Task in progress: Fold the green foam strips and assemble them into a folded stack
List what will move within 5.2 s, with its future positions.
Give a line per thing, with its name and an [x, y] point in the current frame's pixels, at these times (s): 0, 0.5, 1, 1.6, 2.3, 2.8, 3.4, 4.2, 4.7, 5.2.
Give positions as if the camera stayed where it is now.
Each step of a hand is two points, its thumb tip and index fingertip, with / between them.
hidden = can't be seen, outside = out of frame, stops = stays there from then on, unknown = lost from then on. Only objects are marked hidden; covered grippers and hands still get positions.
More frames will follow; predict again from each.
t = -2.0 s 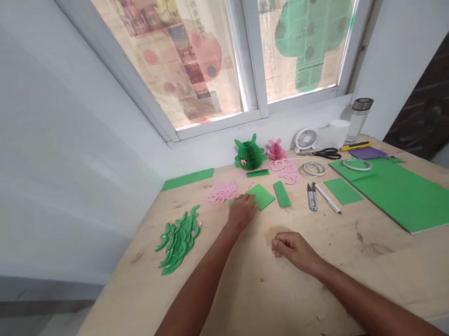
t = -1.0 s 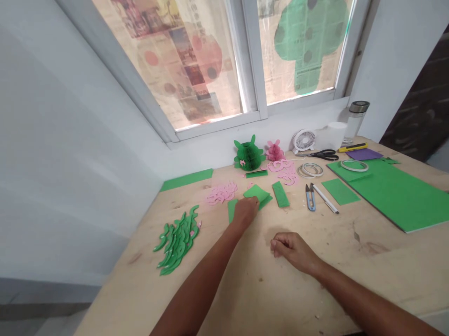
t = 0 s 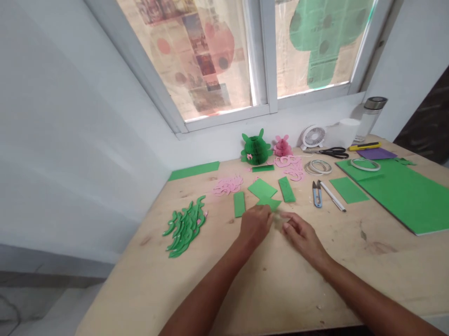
green foam piece (folded strip): [269, 204] [280, 223] [280, 240] [277, 237] [280, 237] stops
left hand: [271, 215]/[269, 217] [276, 244]/[274, 224] [270, 247]/[273, 248] [264, 241]/[267, 232] [285, 274]/[287, 249] [287, 277]/[286, 245] [286, 276]/[285, 246] stops
right hand: [284, 225]/[279, 218] [287, 232]/[282, 229] [296, 246]/[284, 234] [290, 245]/[288, 247] [288, 237]/[294, 245] [290, 247]/[286, 240] [291, 245]/[286, 237] [292, 245]/[285, 237] [295, 248]/[289, 238] [298, 254]/[290, 244]

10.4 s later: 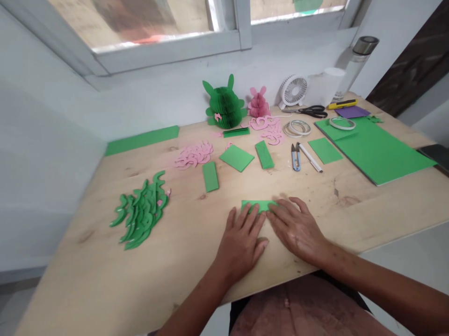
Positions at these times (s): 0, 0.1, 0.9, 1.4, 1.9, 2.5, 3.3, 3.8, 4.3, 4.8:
green foam piece (folded strip): [260, 205] [260, 206] [261, 206] [261, 207] [261, 208] [257, 208] [251, 195] stops
left hand: [266, 241]/[267, 217] [267, 242]/[267, 216] [267, 242]/[268, 217] [270, 243]/[266, 217] [243, 236]/[243, 214] [237, 224]/[238, 208] [243, 191]/[237, 195] [243, 188]/[241, 190] [246, 191]/[244, 190] [255, 194]/[255, 194]
right hand: [274, 224]/[266, 216] [277, 225]/[270, 216] [280, 227]/[272, 218] [280, 226]/[273, 218] [281, 226]/[273, 218] [265, 209]/[269, 204] [258, 192]/[257, 186] [255, 195]/[257, 200] [256, 197]/[257, 201] [257, 193]/[259, 197]

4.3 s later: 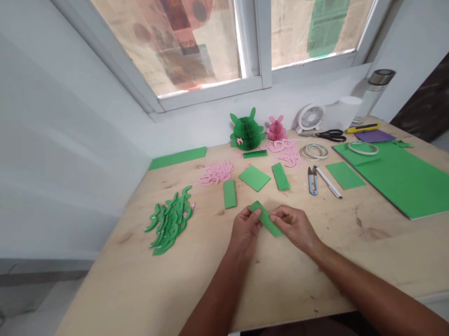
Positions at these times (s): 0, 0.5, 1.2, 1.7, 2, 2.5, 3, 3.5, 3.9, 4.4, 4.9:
green foam piece (folded strip): [267, 219] [268, 216] [268, 217] [271, 217] [271, 218] [274, 221] [281, 229] [286, 236] [278, 225] stops
left hand: [262, 212]/[260, 210] [271, 215]/[270, 215] [272, 216]/[272, 219] [270, 215]/[270, 222] [270, 216]/[271, 222] [273, 218]/[274, 229] [281, 225]/[278, 236] [285, 230]/[282, 239] [276, 221]/[275, 230] stops
right hand: [271, 218]/[272, 223] [272, 214]/[274, 219] [271, 214]/[273, 217] [273, 211]/[275, 216] [273, 212]/[275, 216] [273, 216]/[272, 217] [274, 217]/[277, 218] [282, 203]/[285, 205] [277, 212]/[278, 213] [282, 206]/[282, 214] [280, 207]/[280, 213]

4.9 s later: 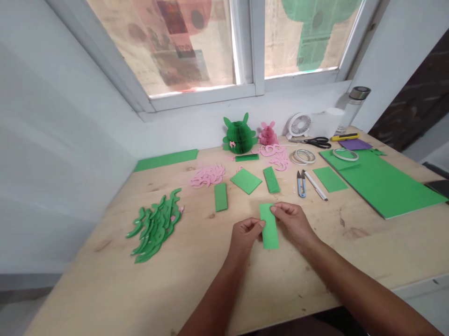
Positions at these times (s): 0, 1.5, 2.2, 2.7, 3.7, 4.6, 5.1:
green foam piece (folded strip): [269, 226] [263, 233] [262, 235] [261, 234] [261, 236] [264, 232] [263, 231]
left hand: [267, 222]/[266, 229] [256, 217]/[256, 221] [256, 217]/[254, 220] [257, 218]/[256, 221] [255, 218]/[255, 221] [258, 218]/[259, 221] [259, 218]/[260, 222]
right hand: [271, 208]/[270, 214] [263, 217]/[260, 219] [262, 217]/[260, 220] [264, 216]/[261, 220] [262, 218]/[260, 221] [266, 214]/[262, 216] [266, 214]/[263, 219]

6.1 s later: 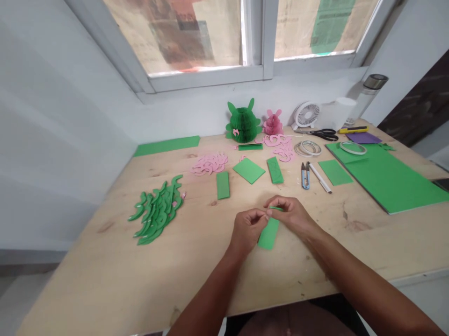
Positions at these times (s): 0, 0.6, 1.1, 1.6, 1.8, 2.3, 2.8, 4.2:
green foam piece (folded strip): [269, 231] [270, 231] [271, 235] [277, 224] [282, 217] [289, 206] [276, 213] [261, 202]
left hand: [273, 215]/[271, 223] [272, 216]/[271, 223] [271, 215]/[271, 223] [273, 220]/[273, 226] [276, 222]/[275, 228] [276, 225]/[274, 231] [275, 214]/[272, 219] [269, 214]/[265, 214]
right hand: [266, 212]/[268, 212] [271, 204]/[270, 207] [268, 214]/[271, 213] [276, 202]/[278, 205] [284, 195]/[285, 199] [293, 187]/[295, 192] [280, 197]/[279, 202] [269, 214]/[273, 222]

